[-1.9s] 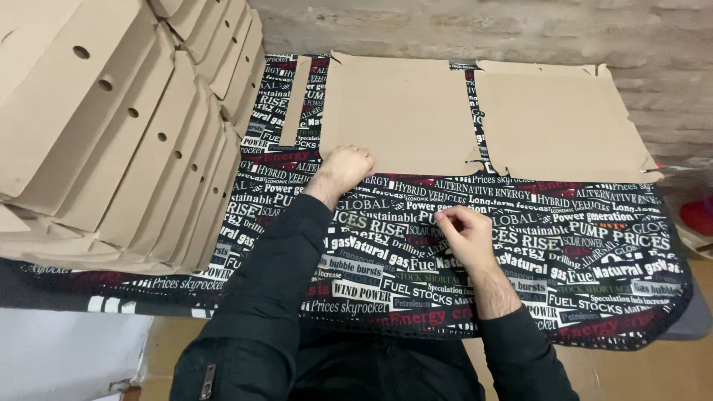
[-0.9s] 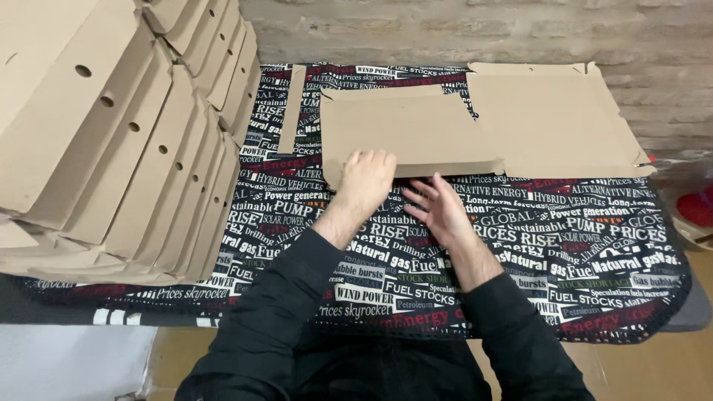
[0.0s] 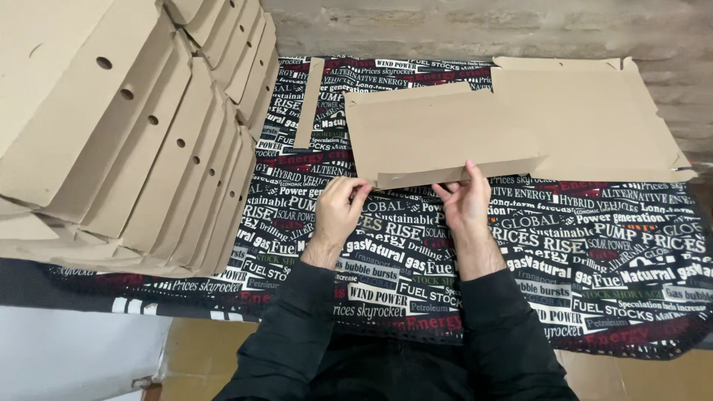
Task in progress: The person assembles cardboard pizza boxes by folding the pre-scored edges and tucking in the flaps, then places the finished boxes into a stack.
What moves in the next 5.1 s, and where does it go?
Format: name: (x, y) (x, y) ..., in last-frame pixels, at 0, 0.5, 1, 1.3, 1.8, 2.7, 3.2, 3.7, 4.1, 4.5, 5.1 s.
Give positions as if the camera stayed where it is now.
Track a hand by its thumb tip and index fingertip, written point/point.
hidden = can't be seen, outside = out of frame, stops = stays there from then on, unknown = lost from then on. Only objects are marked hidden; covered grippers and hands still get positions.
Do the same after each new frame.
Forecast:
cardboard pizza box base: (432, 134) (445, 131) (442, 137) (435, 136) (421, 156) (444, 129) (443, 132) (440, 124) (432, 123) (397, 132) (414, 168)
left hand: (370, 185)/(367, 183) (374, 186)/(374, 186) (380, 189)/(371, 173) (366, 186)/(357, 181) (323, 185)/(326, 184) (388, 199)/(384, 194) (389, 200)/(386, 196) (392, 201)/(391, 195) (347, 178)/(344, 167) (333, 169)/(334, 164) (337, 178)/(335, 169)
right hand: (470, 163)/(466, 167) (462, 167)/(462, 168) (458, 170)/(457, 168) (532, 176)/(485, 162) (509, 161)/(480, 163) (461, 168)/(463, 163) (463, 169)/(465, 165) (454, 170)/(458, 167) (450, 173)/(453, 165) (497, 172)/(450, 151) (509, 163)/(485, 162)

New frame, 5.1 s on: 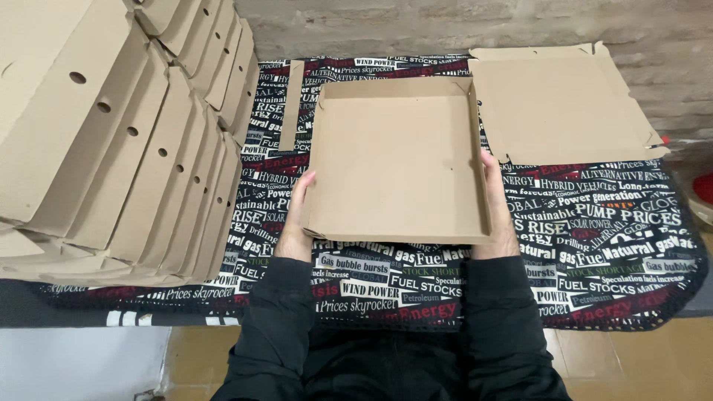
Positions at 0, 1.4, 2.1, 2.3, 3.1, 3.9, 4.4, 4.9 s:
cardboard pizza box base: (394, 160) (379, 143) (394, 170) (386, 175) (416, 134) (413, 124) (400, 134) (364, 158)
left hand: (316, 174)/(316, 166) (335, 168)/(329, 165) (317, 159)/(318, 158) (326, 168)/(322, 165) (370, 205)/(368, 187) (379, 207)/(367, 195) (399, 220)/(382, 209) (419, 222)/(423, 217)
right hand: (487, 150)/(465, 150) (423, 156)/(417, 165) (493, 154)/(463, 163) (470, 159)/(455, 168) (464, 148)/(458, 151) (441, 153)/(444, 153) (459, 147)/(453, 148) (438, 155)/(445, 153)

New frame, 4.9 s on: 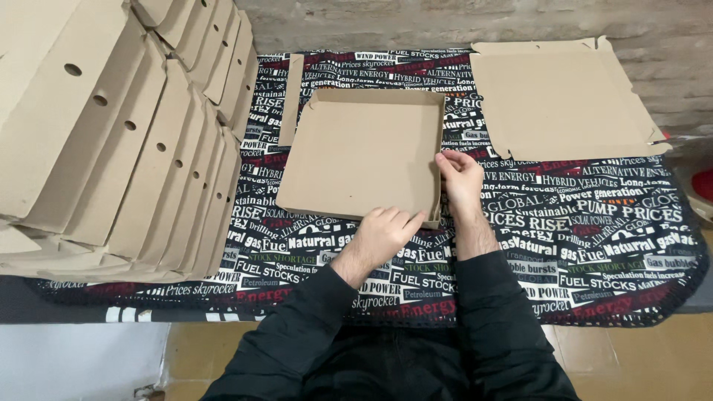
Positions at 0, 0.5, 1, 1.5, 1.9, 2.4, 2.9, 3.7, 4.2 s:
cardboard pizza box lid: (564, 98) (564, 98) (561, 100) (550, 93) (538, 148) (563, 156) (562, 158) (538, 148) (467, 145)
left hand: (419, 221)/(423, 215) (409, 210)/(414, 207) (404, 219)/(406, 210) (405, 220)/(405, 211) (466, 182)/(464, 168) (483, 186)/(474, 184) (482, 187)/(468, 186) (414, 165)/(409, 153) (339, 180)/(332, 176)
right hand: (438, 152)/(445, 151) (438, 169)/(443, 162) (533, 160)/(530, 165) (538, 132)/(539, 133) (528, 187)/(529, 178) (513, 194)/(515, 187) (508, 195)/(509, 188) (552, 226)/(564, 180) (544, 161)/(531, 152)

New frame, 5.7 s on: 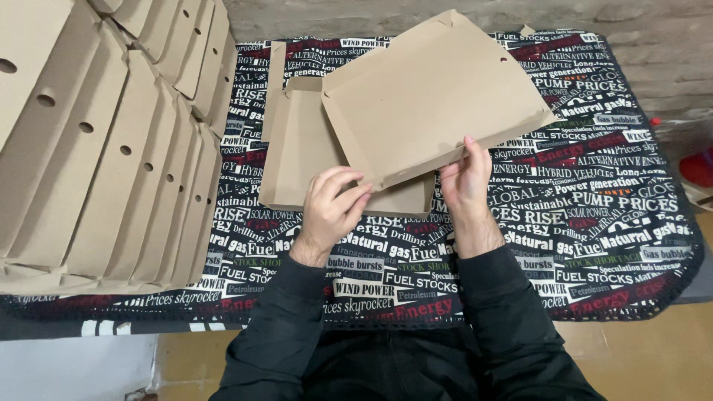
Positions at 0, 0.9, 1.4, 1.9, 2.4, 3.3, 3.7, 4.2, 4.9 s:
cardboard pizza box lid: (435, 98) (429, 100) (410, 87) (419, 119) (410, 108) (431, 103) (431, 95) (422, 91) (402, 101)
left hand: (370, 192)/(371, 186) (377, 192)/(379, 186) (332, 171)/(322, 152) (304, 167)/(309, 147) (272, 169)/(311, 149) (384, 202)/(384, 201) (384, 199)/(382, 200) (380, 198)/(368, 188) (318, 166)/(317, 153)
right hand: (467, 141)/(468, 134) (454, 148)/(457, 142) (438, 158)/(443, 147) (573, 136)/(503, 102) (511, 129)/(473, 122) (468, 145)/(467, 141) (460, 148)/(461, 142) (452, 154)/(455, 142) (563, 143)/(502, 102)

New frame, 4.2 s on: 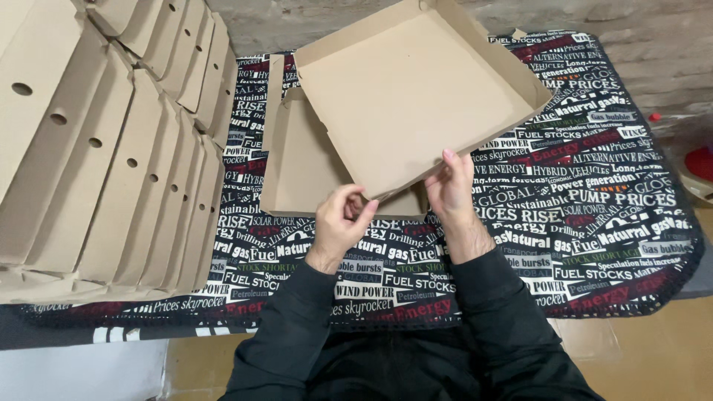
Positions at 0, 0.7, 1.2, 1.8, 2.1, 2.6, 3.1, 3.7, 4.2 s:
cardboard pizza box base: (306, 162) (306, 162) (306, 162) (306, 162) (306, 162) (306, 162) (306, 162) (336, 152) (338, 157)
cardboard pizza box lid: (414, 96) (393, 106) (410, 141) (436, 90) (433, 92) (421, 92) (427, 91) (540, 54) (485, 45)
left hand: (376, 201)/(364, 192) (315, 172)/(314, 159) (316, 179)/(317, 166) (396, 217)/(386, 191) (392, 209)/(386, 210) (389, 207)/(383, 211) (386, 209)/(378, 206) (294, 215)/(266, 183) (305, 221)/(292, 192)
right hand: (448, 156)/(451, 144) (550, 140)/(492, 103) (501, 127)/(479, 129) (473, 143)/(472, 137) (471, 145)/(470, 138) (457, 148)/(456, 137) (464, 150)/(464, 141) (576, 99)/(598, 75) (521, 48)/(529, 48)

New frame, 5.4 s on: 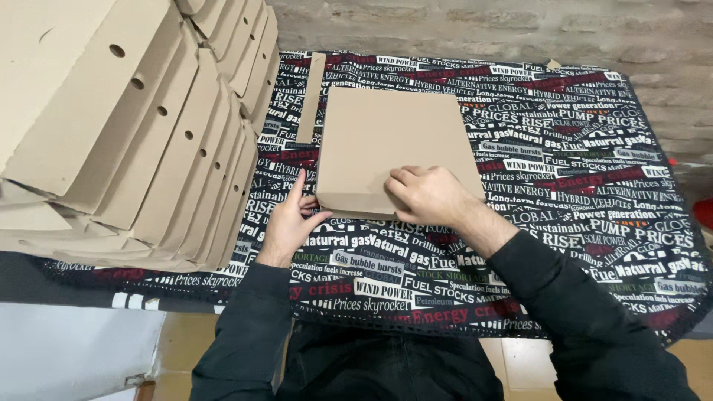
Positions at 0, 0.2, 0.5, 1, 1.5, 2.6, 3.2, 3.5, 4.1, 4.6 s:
cardboard pizza box lid: (397, 147) (396, 148) (396, 150) (395, 153) (397, 153) (391, 154) (392, 139) (389, 121) outside outside
left hand: (329, 215)/(301, 170) (328, 217)/(305, 173) (327, 219)/(309, 173) (330, 222)/(322, 184) (328, 222)/(321, 183) (333, 177)/(319, 171) (380, 185)/(362, 181) (336, 195)/(327, 178) outside outside
right hand: (398, 208)/(389, 183) (397, 209)/(387, 185) (392, 214)/(383, 193) (463, 170)/(465, 157) (469, 188)/(470, 202) (454, 180)/(459, 199) (467, 173)/(454, 177) (483, 169)/(452, 165) (461, 188)/(445, 180) (456, 190)/(443, 182)

